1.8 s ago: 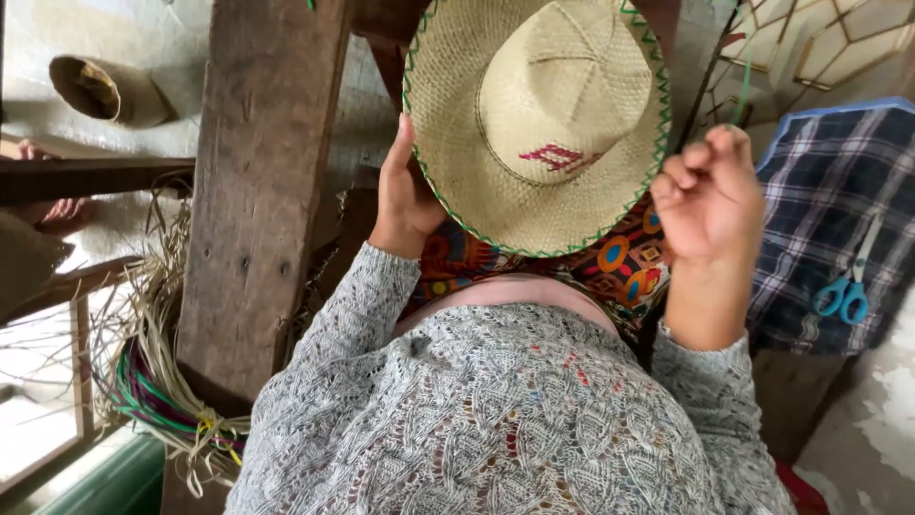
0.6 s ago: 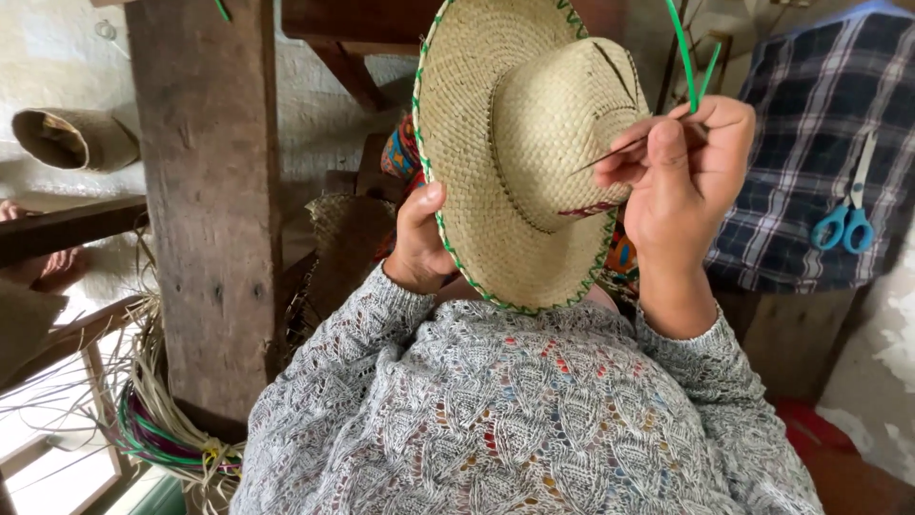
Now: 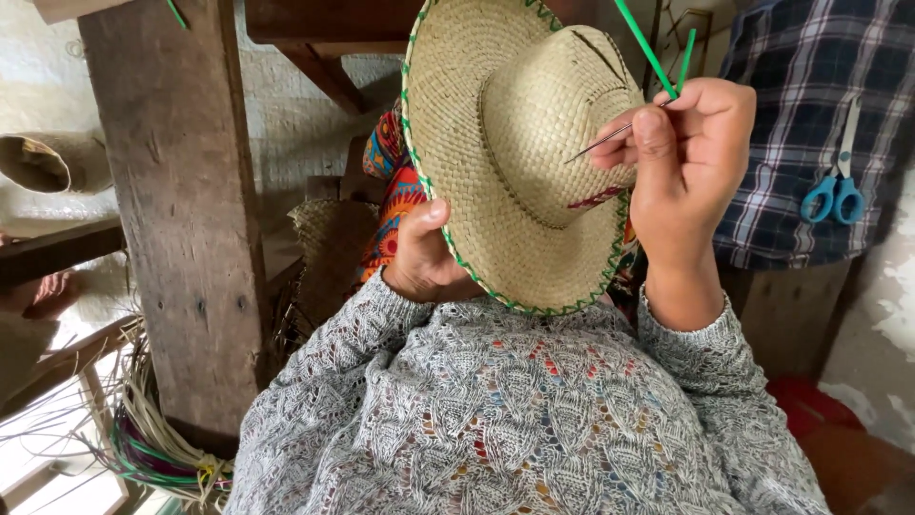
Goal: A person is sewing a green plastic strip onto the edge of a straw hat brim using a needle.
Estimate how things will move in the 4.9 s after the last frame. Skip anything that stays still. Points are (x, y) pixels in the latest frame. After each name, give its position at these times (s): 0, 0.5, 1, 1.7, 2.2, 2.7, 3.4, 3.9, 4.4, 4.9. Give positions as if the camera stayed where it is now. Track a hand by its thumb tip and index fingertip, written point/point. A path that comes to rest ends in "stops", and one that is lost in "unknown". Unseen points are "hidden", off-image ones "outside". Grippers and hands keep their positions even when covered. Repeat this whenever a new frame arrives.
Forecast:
straw hat with green trim: (518, 146) (528, 148) (534, 153) (534, 163) (537, 163) (541, 166) (536, 166) (535, 169) (535, 165) (532, 158)
metal needle: (618, 133) (634, 141) (628, 138) (626, 152) (618, 149) (615, 143) (600, 139) (594, 148) (593, 145) (627, 123)
green plastic strip: (646, 47) (659, 58) (640, 63) (638, 64) (633, 63) (613, 51) (595, 53) (587, 59) (541, 62) (574, 47)
left hand: (444, 207)/(492, 166) (473, 238)/(521, 204) (469, 225)/(515, 188) (462, 227)/(505, 194) (465, 226)/(510, 197) (475, 230)/(519, 195) (470, 224)/(507, 196) (469, 226)/(506, 201) (467, 214)/(506, 188) (454, 193)/(502, 157)
right hand: (651, 110)/(674, 106) (671, 125)/(692, 119) (665, 118)/(684, 115) (659, 128)/(680, 120) (655, 117)/(669, 120) (637, 105)/(653, 105) (615, 100)/(635, 102) (604, 113)/(615, 102) (609, 114)/(624, 101) (647, 86)/(658, 87)

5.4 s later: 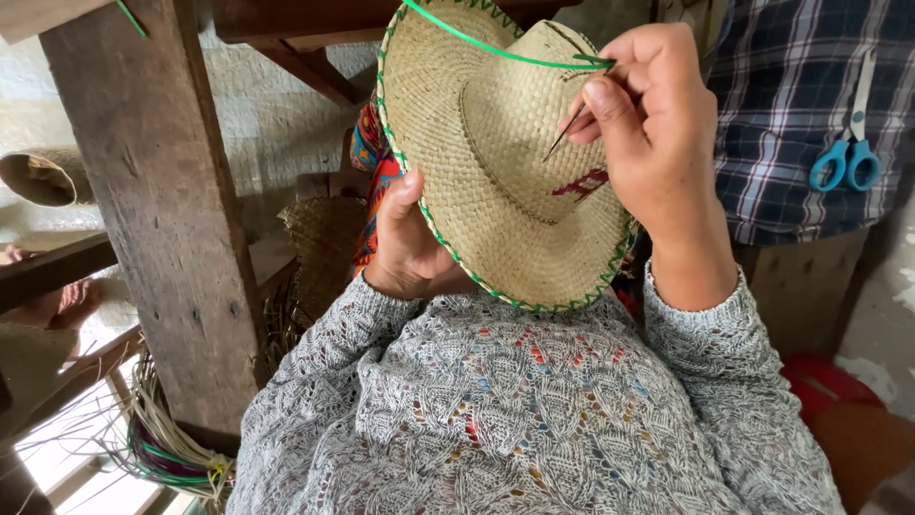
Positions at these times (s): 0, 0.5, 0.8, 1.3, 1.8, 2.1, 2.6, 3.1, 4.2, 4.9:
metal needle: (576, 117) (574, 117) (562, 111) (566, 105) (574, 93) (570, 99) (560, 116) (575, 96) (561, 110) (560, 121)
green plastic strip: (493, 50) (475, 57) (454, 58) (457, 50) (491, 34) (457, 52) (427, 68) (474, 38) (430, 57) (430, 64)
left hand: (420, 175)/(467, 137) (421, 169)/(462, 129) (425, 166)/(467, 122) (426, 162)/(470, 117) (429, 166)/(475, 123) (431, 168)/(470, 125) (431, 172)/(475, 125) (428, 171)/(468, 128) (429, 179)/(476, 138) (431, 176)/(483, 128)
right hand: (596, 77)/(611, 64) (594, 76)/(607, 67) (582, 67)/(592, 62) (587, 58)/(597, 51) (599, 50)/(610, 31) (593, 58)/(599, 46) (568, 72)/(577, 58) (605, 48)/(609, 35) (572, 66)/(584, 53) (572, 79)/(585, 68)

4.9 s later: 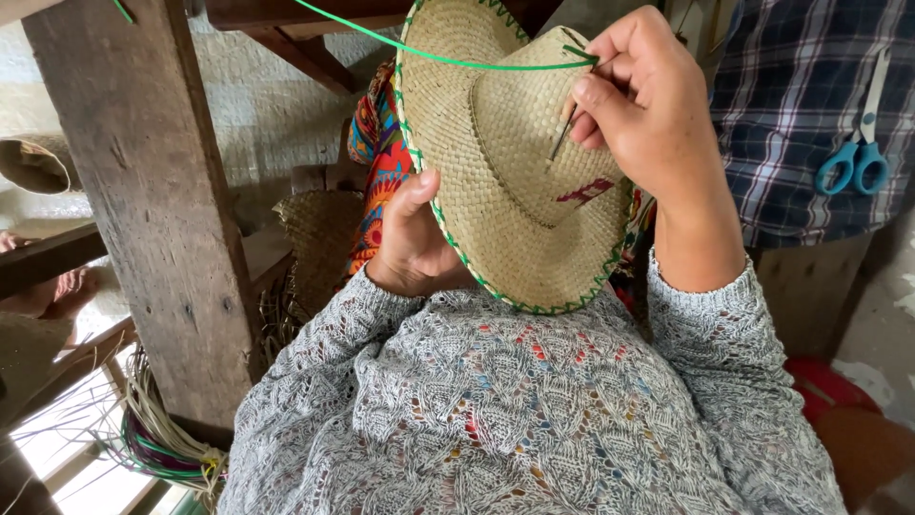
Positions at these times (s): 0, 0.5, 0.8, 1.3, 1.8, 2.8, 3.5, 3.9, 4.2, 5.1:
metal needle: (569, 122) (564, 128) (559, 134) (564, 147) (581, 118) (647, 146) (652, 145) (649, 151) (649, 151) (637, 151)
green plastic strip: (436, 59) (427, 71) (425, 68) (584, 27) (618, 18) (776, 78) (782, 85) (748, 90) (741, 88) (716, 80)
left hand: (435, 177)/(490, 126) (433, 174)/(481, 119) (435, 178)/(485, 139) (444, 188)/(496, 143) (439, 186)/(480, 146) (427, 170)/(461, 135) (434, 184)/(470, 145) (437, 186)/(472, 144) (440, 189)/(478, 154) (445, 189)/(479, 149)
right hand: (583, 78)/(597, 67) (575, 87)/(590, 82) (565, 91)/(567, 79) (568, 96)/(609, 104) (598, 62)/(627, 80) (702, 127)/(716, 137) (705, 136)/(729, 148) (701, 152)/(718, 169) (703, 147)/(723, 165) (681, 142)/(698, 151)

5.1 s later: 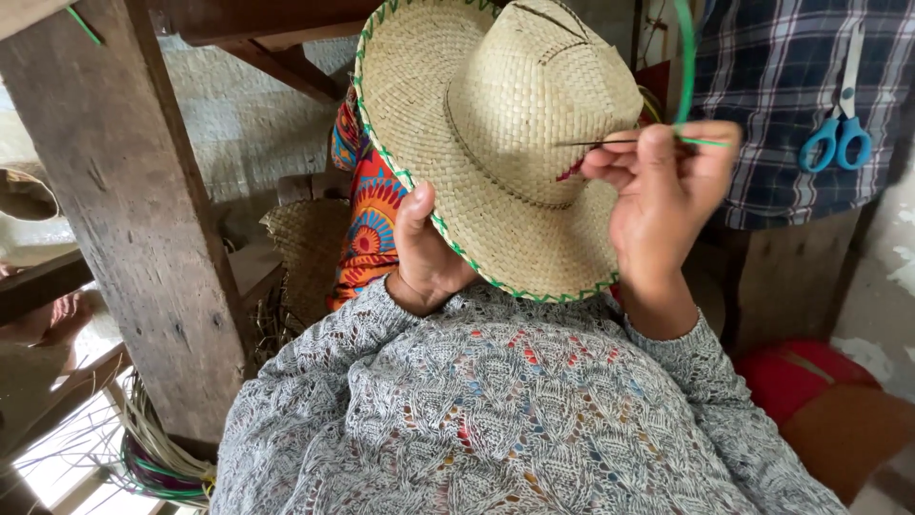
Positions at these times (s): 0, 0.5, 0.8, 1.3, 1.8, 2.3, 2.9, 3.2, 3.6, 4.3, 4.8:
metal needle: (615, 142) (623, 143) (613, 150) (608, 141) (595, 145) (586, 149) (589, 151) (592, 147) (592, 148) (603, 152) (594, 154)
green plastic strip: (688, 64) (700, 70) (627, 90) (663, 65) (636, 68) (635, 69) (652, 75) (663, 75) (661, 76) (664, 71) (635, 75)
left hand: (425, 191)/(457, 149) (424, 191)/(458, 147) (423, 190)/(453, 142) (427, 193)/(454, 149) (427, 188)/(466, 150) (426, 183)/(474, 152) (438, 201)/(476, 156) (442, 204)/(476, 154) (447, 208)/(479, 156) (480, 249)/(496, 192) (472, 247)/(478, 190)
right hand: (657, 129)/(675, 137) (674, 133)/(697, 145) (656, 158)/(673, 171) (650, 123)/(674, 134) (625, 127)/(642, 131) (622, 132)/(641, 131) (628, 137)/(650, 140) (636, 135)/(655, 143) (634, 134)/(655, 142) (637, 137)/(660, 149) (631, 131)/(638, 154)

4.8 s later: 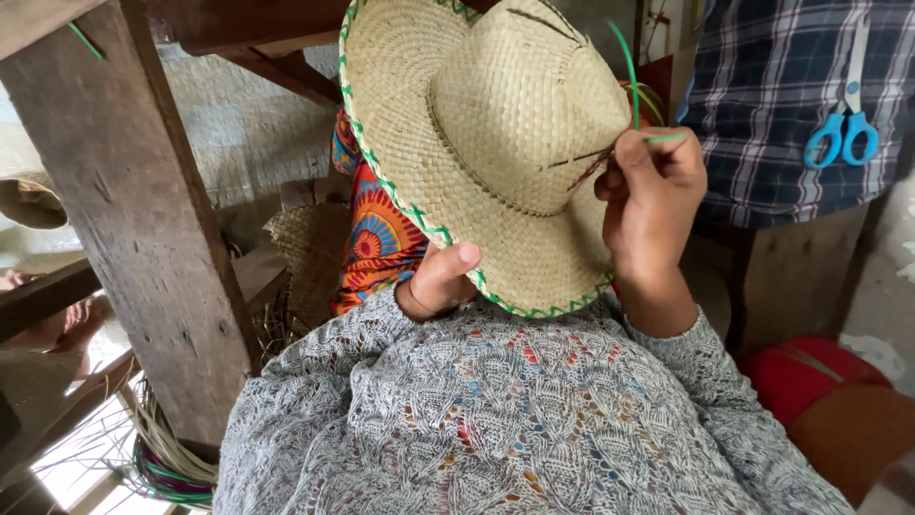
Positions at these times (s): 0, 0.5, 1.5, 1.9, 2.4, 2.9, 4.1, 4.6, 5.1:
straw hat with green trim: (486, 146) (456, 129) (456, 109) (475, 139) (487, 137) (488, 148) (447, 98) (449, 101) (464, 108)
metal needle: (592, 154) (523, 163) (511, 157) (506, 154) (521, 77) hidden (566, 123) (574, 132) (588, 72)
green plastic strip: (632, 74) (640, 62) (558, 168) (529, 206) (533, 195) (537, 165) (483, 87) (481, 79) (475, 78)
left hand: (472, 250)/(477, 192) (436, 224)/(459, 155) (482, 232)/(406, 67) (452, 222)/(459, 100) (417, 132)/(472, 141) (424, 129)/(486, 148) (364, 90)/(423, 88) (351, 100)/(397, 74) (388, 156)/(441, 125)
right hand: (629, 131)/(637, 153) (655, 130)/(649, 128) (487, 126)/(491, 119) (504, 113)/(482, 101) (514, 139)/(528, 119) (549, 54)/(546, 92) (569, 129)/(551, 140) (569, 106)/(597, 86) (624, 28)/(648, 36)

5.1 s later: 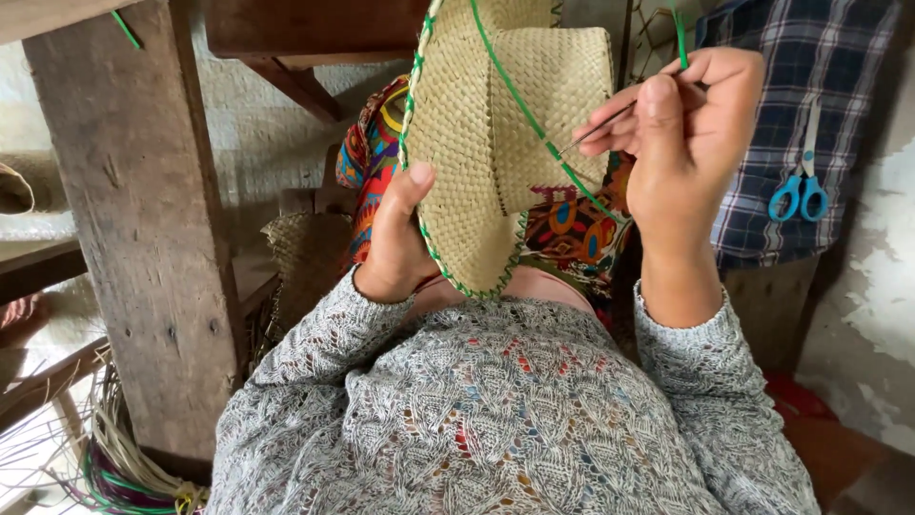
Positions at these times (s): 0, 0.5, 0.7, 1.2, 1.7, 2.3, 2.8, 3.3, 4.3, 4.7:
metal needle: (623, 110) (598, 112) (596, 112) (589, 108) (604, 100) (600, 102) (598, 107) (599, 111) (585, 109) (577, 106)
left hand: (424, 167)/(472, 145) (412, 172)/(455, 133) (408, 171)/(454, 138) (406, 170)/(445, 129) (405, 172)/(448, 132) (406, 175)/(450, 138) (407, 175)/(459, 143) (410, 174)/(457, 138) (415, 176)/(463, 142) (412, 160)/(456, 134)
right hand: (661, 77)/(676, 86) (640, 77)/(660, 85) (637, 79)/(658, 87) (625, 69)/(648, 80) (642, 58)/(666, 67) (635, 58)/(659, 68) (632, 60)/(659, 68) (634, 60)/(657, 69) (622, 65)/(637, 79) (611, 60)/(627, 71)

